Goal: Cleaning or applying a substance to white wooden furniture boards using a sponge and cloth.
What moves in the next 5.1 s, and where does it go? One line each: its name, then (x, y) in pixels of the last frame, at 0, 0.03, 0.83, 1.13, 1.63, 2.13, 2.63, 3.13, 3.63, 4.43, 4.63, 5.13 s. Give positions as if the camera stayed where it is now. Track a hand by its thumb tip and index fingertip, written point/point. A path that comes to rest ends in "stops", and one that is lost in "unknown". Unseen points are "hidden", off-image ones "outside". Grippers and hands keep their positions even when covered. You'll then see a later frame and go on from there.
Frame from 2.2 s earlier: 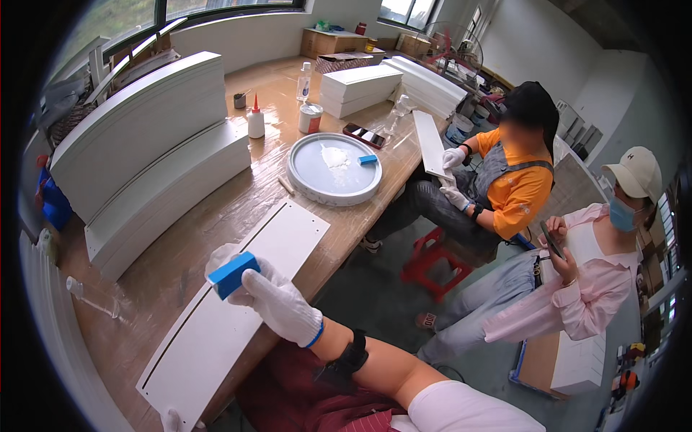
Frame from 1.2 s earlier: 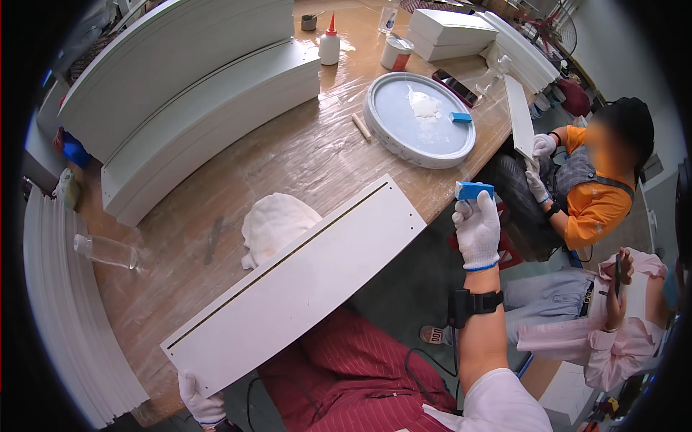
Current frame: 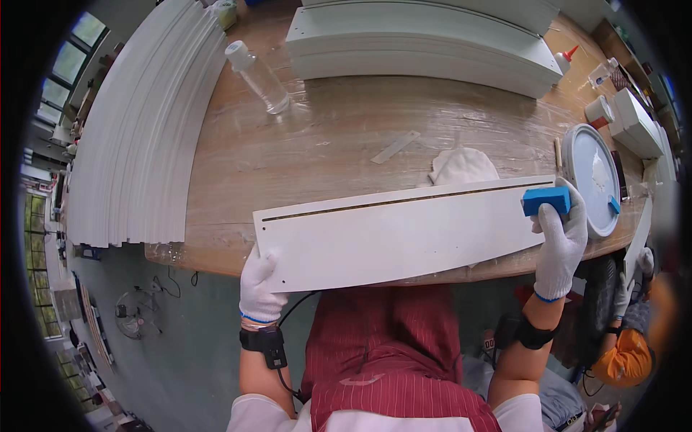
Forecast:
blue sponge block: (546, 201) (533, 198) (280, 185) (317, 192) (561, 172) (570, 253) (518, 264) (450, 324) (470, 314) (466, 299) (529, 257) (568, 215)
white grooved board: (411, 238) (400, 240) (392, 252) (418, 240) (412, 231) (406, 226) (415, 221) (417, 268) (426, 294) (396, 226) stops
left hand: (268, 257)/(276, 226) (270, 258)/(279, 226) (274, 289)/(286, 235) (261, 287)/(268, 234) (249, 271)/(253, 228) (241, 242)/(255, 229) (246, 245)/(257, 228) (227, 285)/(269, 262) (294, 299)/(266, 271) (251, 283)/(266, 273) (248, 279)/(262, 271) (243, 279)/(258, 265)
right hand: (548, 204)/(558, 180) (534, 204)/(546, 178) (280, 202)/(285, 167) (321, 207)/(325, 170) (557, 175)/(565, 166) (567, 255)/(580, 247) (501, 267)/(526, 255) (458, 328)/(445, 298) (490, 312)/(474, 286) (454, 305)/(479, 280) (517, 262)/(538, 247) (554, 216)/(569, 207)

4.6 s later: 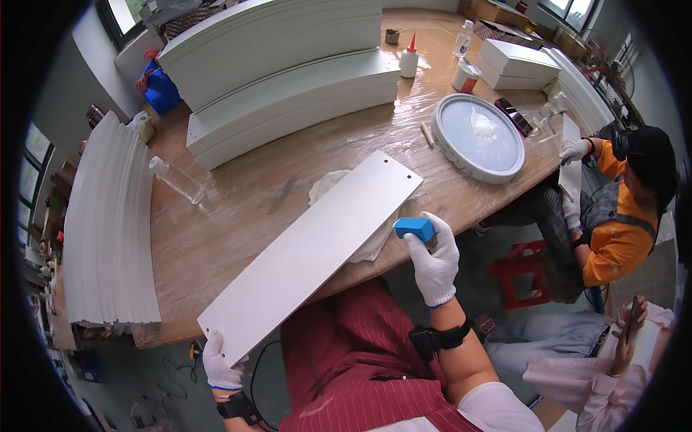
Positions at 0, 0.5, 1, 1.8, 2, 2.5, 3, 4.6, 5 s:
blue sponge block: (414, 228) (452, 179) (489, 163) (486, 158) stops
white grooved board: (314, 254) (323, 249) (325, 250) (309, 255) (312, 259) (272, 270) (300, 221) (221, 277) (103, 240)
left hand: (214, 330)/(225, 324) (212, 334)/(222, 322) (214, 327)/(216, 312) (204, 327)/(216, 313) (191, 324)/(218, 298) (167, 336)/(205, 295) (120, 305)/(140, 250) outside/(137, 431) (124, 395)/(120, 374)
right hand: (407, 237)/(422, 216) (440, 186)/(452, 171) (485, 166)/(497, 151) (408, 176)/(427, 152) (380, 191)/(398, 162) (256, 351)/(225, 314) (311, 241)/(291, 218) (319, 252)/(277, 205) (411, 207)/(404, 174)

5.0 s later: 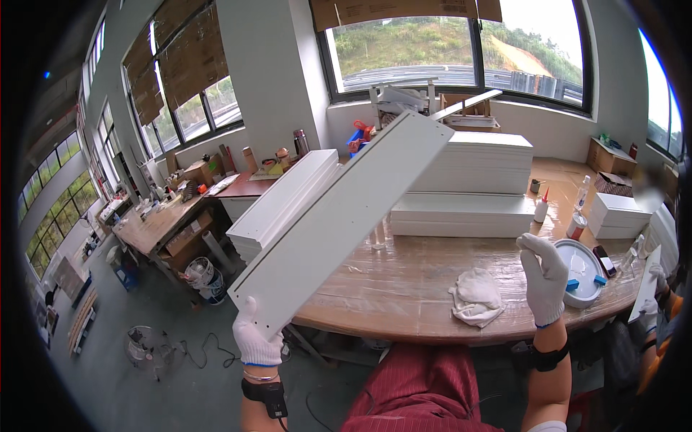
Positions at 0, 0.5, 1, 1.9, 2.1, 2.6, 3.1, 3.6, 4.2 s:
white grooved board: (341, 216) (272, 179) (279, 183) (286, 189) stops
white cloth: (477, 297) (477, 297) (477, 297) (477, 297) (477, 297) (481, 296) (477, 304) (484, 308) (477, 313)
left hand: (248, 298)/(255, 288) (224, 209)/(227, 204) (237, 210)/(244, 206) (233, 229)/(242, 250) (281, 296)/(269, 296) (290, 299)/(276, 298) (283, 304)/(274, 304) (302, 298)/(285, 300) (420, 289)/(417, 272)
right hand: (524, 255)/(525, 240) (546, 290)/(544, 280) (527, 297)/(525, 288) (512, 302)/(508, 295) (512, 308)/(509, 301) (475, 311)/(474, 305) (481, 315)/(481, 311) (487, 319)/(487, 315) (484, 323)/(483, 318)

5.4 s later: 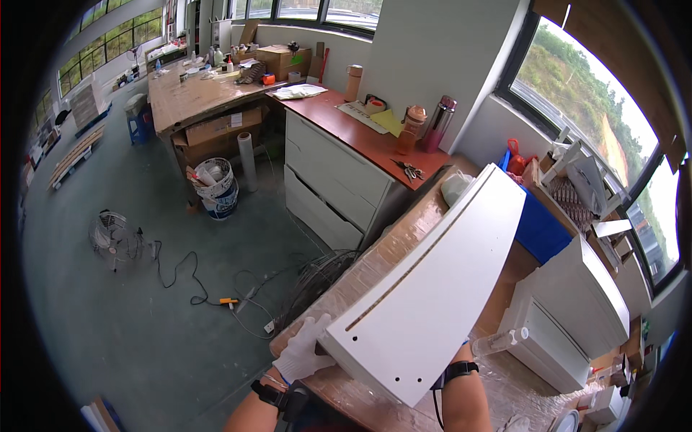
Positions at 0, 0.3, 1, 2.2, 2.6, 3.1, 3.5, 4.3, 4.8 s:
white cloth: hidden hidden (515, 422) outside hidden hidden hidden outside outside
left hand: (333, 358)/(328, 321) (333, 353)/(336, 333) (323, 366)/(327, 355) (301, 320)/(287, 302) (412, 393)/(408, 373) outside outside outside/(474, 419) (429, 425)/(444, 404)
right hand: (436, 301)/(437, 285) (418, 273)/(414, 265) (415, 259)/(402, 261) outside outside unknown

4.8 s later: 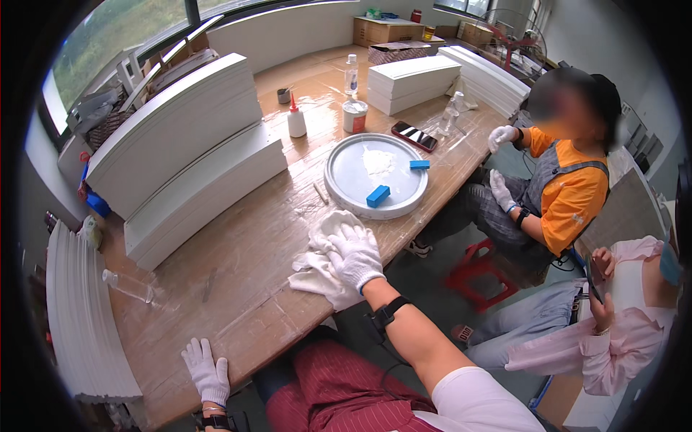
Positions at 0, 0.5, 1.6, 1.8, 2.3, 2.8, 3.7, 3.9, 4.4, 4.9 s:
white grooved board: (200, 178) (200, 178) (222, 181) (212, 192) (230, 285) (277, 307) (285, 309) (258, 303) (270, 298) (283, 300)
white cloth: (328, 259) (309, 267) (345, 285) stops
left hand: (225, 361)/(204, 340) (170, 287)/(149, 277) (153, 244)/(160, 247) (151, 257)/(158, 258) (160, 381)/(169, 371) (191, 370)/(196, 363) (185, 369)/(194, 357) (179, 374)/(185, 366) (183, 368)/(186, 360) (182, 368)/(192, 351)
right hand: (333, 252)/(334, 237) (317, 250)/(318, 239) (235, 313)/(234, 306) (251, 329)/(251, 323) (294, 367)/(294, 359) (271, 333)/(265, 328) (387, 227)/(390, 218) (339, 241)/(341, 229) (258, 302)/(254, 290) (225, 344)/(220, 336)

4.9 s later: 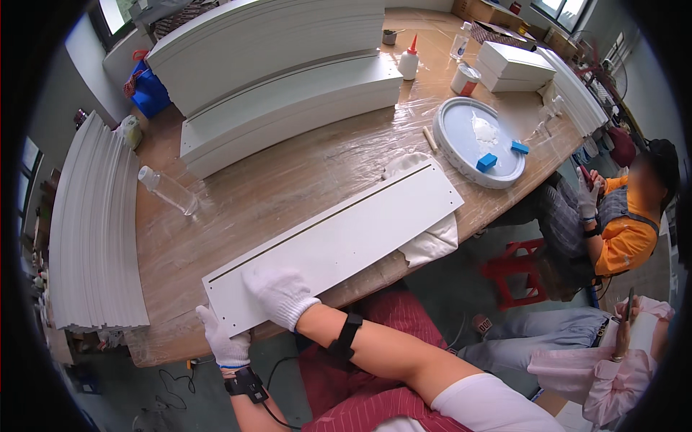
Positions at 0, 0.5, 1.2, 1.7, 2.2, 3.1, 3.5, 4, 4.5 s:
white grooved board: (341, 243) (328, 255) (338, 215) stops
thin metal blade: hidden (331, 199) (425, 253) (383, 267) (390, 269) (499, 254) (470, 262) (432, 272) (395, 280)
left hand: (201, 307)/(219, 288) (188, 317)/(212, 288) (199, 289)/(216, 269) (196, 283)/(193, 277) (314, 333)/(300, 314) (310, 320)/(301, 319) (306, 312)/(295, 311) (285, 337)/(282, 342) (287, 336)/(285, 336)
right hand: (265, 284)/(261, 274) (332, 219)/(329, 206) (422, 262)/(407, 259) (394, 272)/(381, 269) (394, 269)/(386, 274) (494, 263)/(489, 263) (440, 309)/(440, 293) (420, 289)/(421, 285) (389, 293)/(393, 289)

